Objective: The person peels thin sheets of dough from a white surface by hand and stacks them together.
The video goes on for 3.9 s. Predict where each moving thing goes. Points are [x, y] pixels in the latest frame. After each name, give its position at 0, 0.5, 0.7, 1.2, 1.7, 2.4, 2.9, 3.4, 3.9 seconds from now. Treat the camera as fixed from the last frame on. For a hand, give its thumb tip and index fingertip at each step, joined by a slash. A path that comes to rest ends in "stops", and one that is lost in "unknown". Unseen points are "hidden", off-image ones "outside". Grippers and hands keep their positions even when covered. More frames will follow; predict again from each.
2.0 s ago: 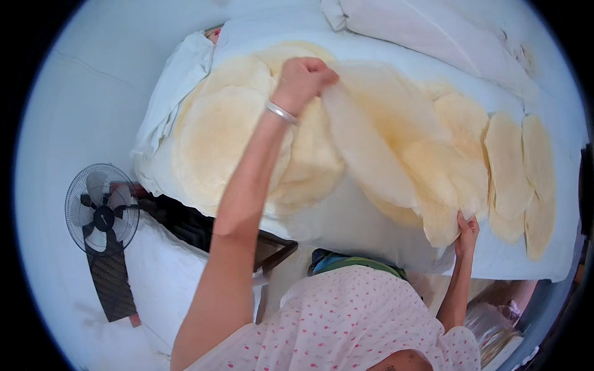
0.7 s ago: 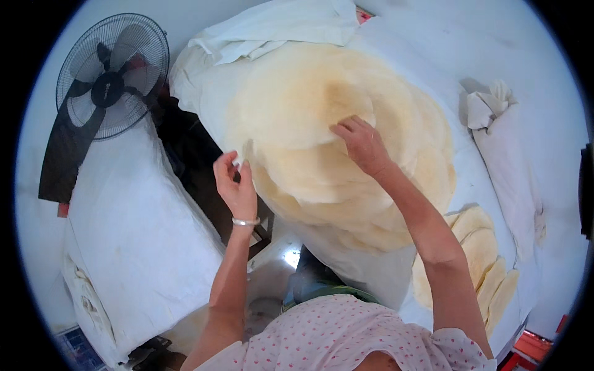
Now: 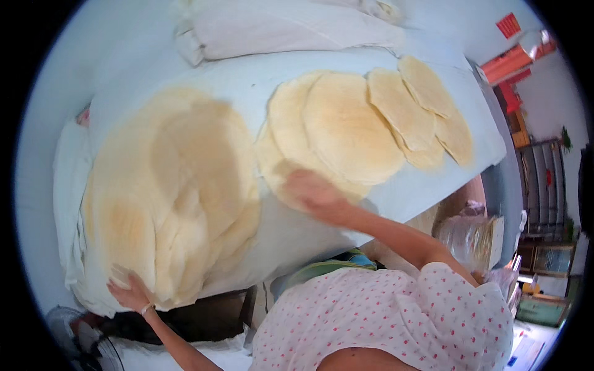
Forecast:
thin round dough sheet: [401, 109] [407, 105] [419, 96] [310, 171] [300, 176] [270, 171] [171, 228] [136, 234] [123, 261]
thin round dough sheet: hidden hidden hidden hidden hidden [330, 170] [291, 163] [141, 128] [156, 275]
left hand: [128, 270]/[113, 271] [315, 195]/[311, 184] [318, 186]/[315, 180] [304, 239]/[307, 229] [328, 216]/[321, 211] [306, 181]/[300, 185] [113, 230]/[114, 226] [116, 251]/[115, 247] [149, 312]/[149, 300]
right hand: [307, 198]/[294, 185] [392, 113]/[392, 108] [412, 87]/[410, 81] [360, 165]/[360, 152] [351, 183]/[340, 177] [337, 175]/[333, 170] [348, 137]/[346, 132] [129, 103]/[118, 98] [189, 230]/[170, 241]

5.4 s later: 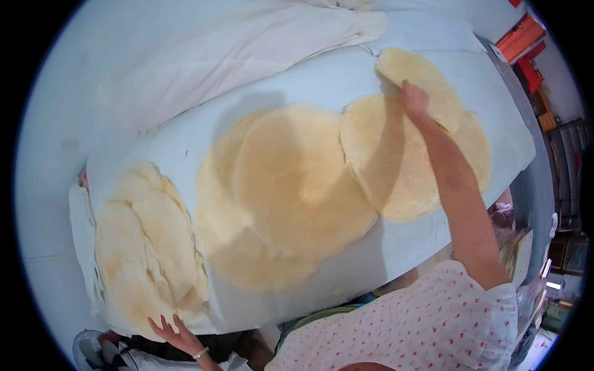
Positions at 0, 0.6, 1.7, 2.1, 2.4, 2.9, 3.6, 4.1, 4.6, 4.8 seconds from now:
thin round dough sheet: [420, 85] [216, 188] [193, 271] [193, 265] [185, 264] [137, 250] [135, 266] stops
thin round dough sheet: hidden hidden hidden [237, 228] [244, 230] [252, 225] [225, 234] [223, 234] [219, 229] [216, 244]
thin round dough sheet: hidden hidden hidden hidden hidden hidden hidden hidden [287, 231] [273, 215]
left hand: [173, 318]/[150, 318] [191, 318]/[191, 283] [218, 240]/[218, 241] [221, 247]/[217, 249] [205, 258]/[200, 260] [96, 273]/[96, 271] [266, 212]/[265, 212] [257, 204]/[256, 206] [261, 217]/[254, 218] [202, 212]/[199, 214]
right hand: [404, 91]/[404, 86] [324, 182]/[275, 173] [244, 268]/[238, 247] [255, 254]/[254, 230] [263, 237]/[268, 222] [306, 225]/[306, 212] [277, 219]/[274, 208] [268, 229]/[264, 216] [283, 192]/[289, 180] [296, 181]/[295, 177]

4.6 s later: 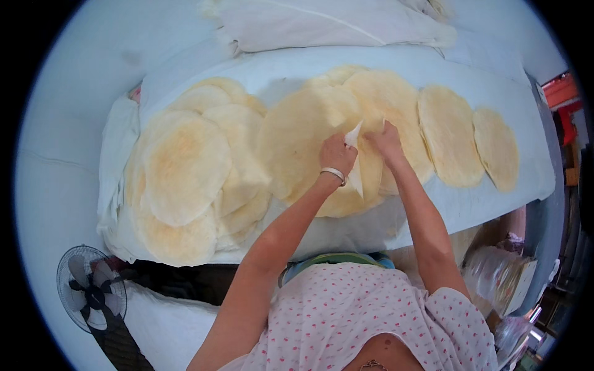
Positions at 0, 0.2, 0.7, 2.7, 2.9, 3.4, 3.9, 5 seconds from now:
thin round dough sheet: [306, 148] [303, 158] [152, 133] [186, 134] stops
thin round dough sheet: [373, 162] [362, 145] [247, 69] [192, 191] stops
thin round dough sheet: [497, 148] [497, 148] hidden [437, 69] [336, 156] [299, 178] [306, 171] [172, 153]
left hand: [352, 146]/[343, 147] [312, 120]/[306, 122] [130, 163]/[131, 162] [320, 135]/[321, 121] [237, 173]/[255, 161] [270, 218]/[251, 204] [347, 193]/[337, 175] [106, 147]/[111, 146]
right hand: [370, 134]/[375, 127] [386, 127]/[384, 125] [326, 21]/[324, 15] [503, 84]/[499, 68] [450, 86]/[442, 72] [374, 173]/[361, 168] [355, 180]/[350, 177] [381, 176]/[379, 173]

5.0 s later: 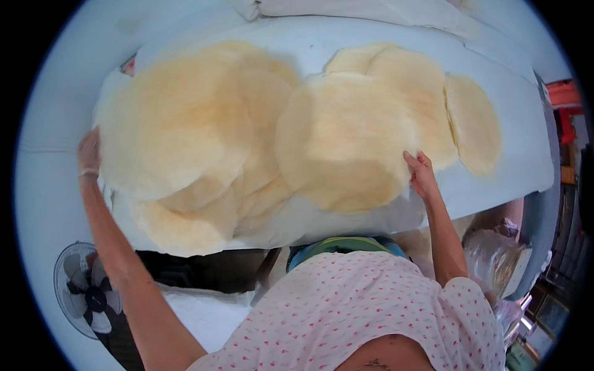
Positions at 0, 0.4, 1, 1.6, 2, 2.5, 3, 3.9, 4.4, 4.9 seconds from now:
thin round dough sheet: [346, 142] [349, 141] [345, 140] [342, 140] [322, 161] [147, 175] [121, 210] [121, 210] hidden hidden
thin round dough sheet: hidden hidden hidden hidden [380, 132] [342, 93] [112, 125] [163, 176] stops
left hand: [95, 130]/[101, 128] [229, 113]/[231, 108] [396, 127]/[378, 123] [381, 127]/[371, 120] [342, 114]/[338, 118] [117, 171]/[119, 167] [131, 223]/[137, 220] [186, 157]/[184, 153] [196, 143]/[194, 145] [188, 145]/[187, 146]
right hand: [409, 154]/[405, 150] [417, 122]/[407, 118] [403, 124]/[392, 119] [399, 127]/[393, 127] [407, 124]/[404, 122] [412, 74]/[407, 68] [132, 107]/[108, 106] [255, 176]/[251, 175] [452, 143]/[456, 135] [465, 126]/[467, 118]

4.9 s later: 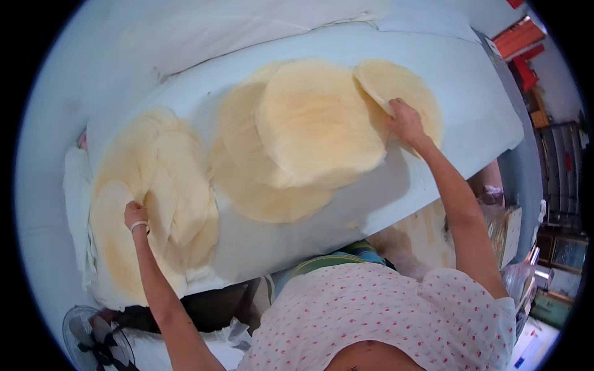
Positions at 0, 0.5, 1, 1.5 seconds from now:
small stack of dough sheets: [401, 100] [384, 105] [384, 105] hidden
stack of round dough sheets: [320, 122] [320, 122] [320, 121] [332, 81]
left hand: [139, 207]/[139, 208] [247, 296]/[247, 294] [272, 208]/[270, 202] [295, 176]/[306, 175]
right hand: [391, 116]/[392, 107] [291, 161]/[280, 147] [294, 154]/[291, 151] [326, 43]/[304, 37]

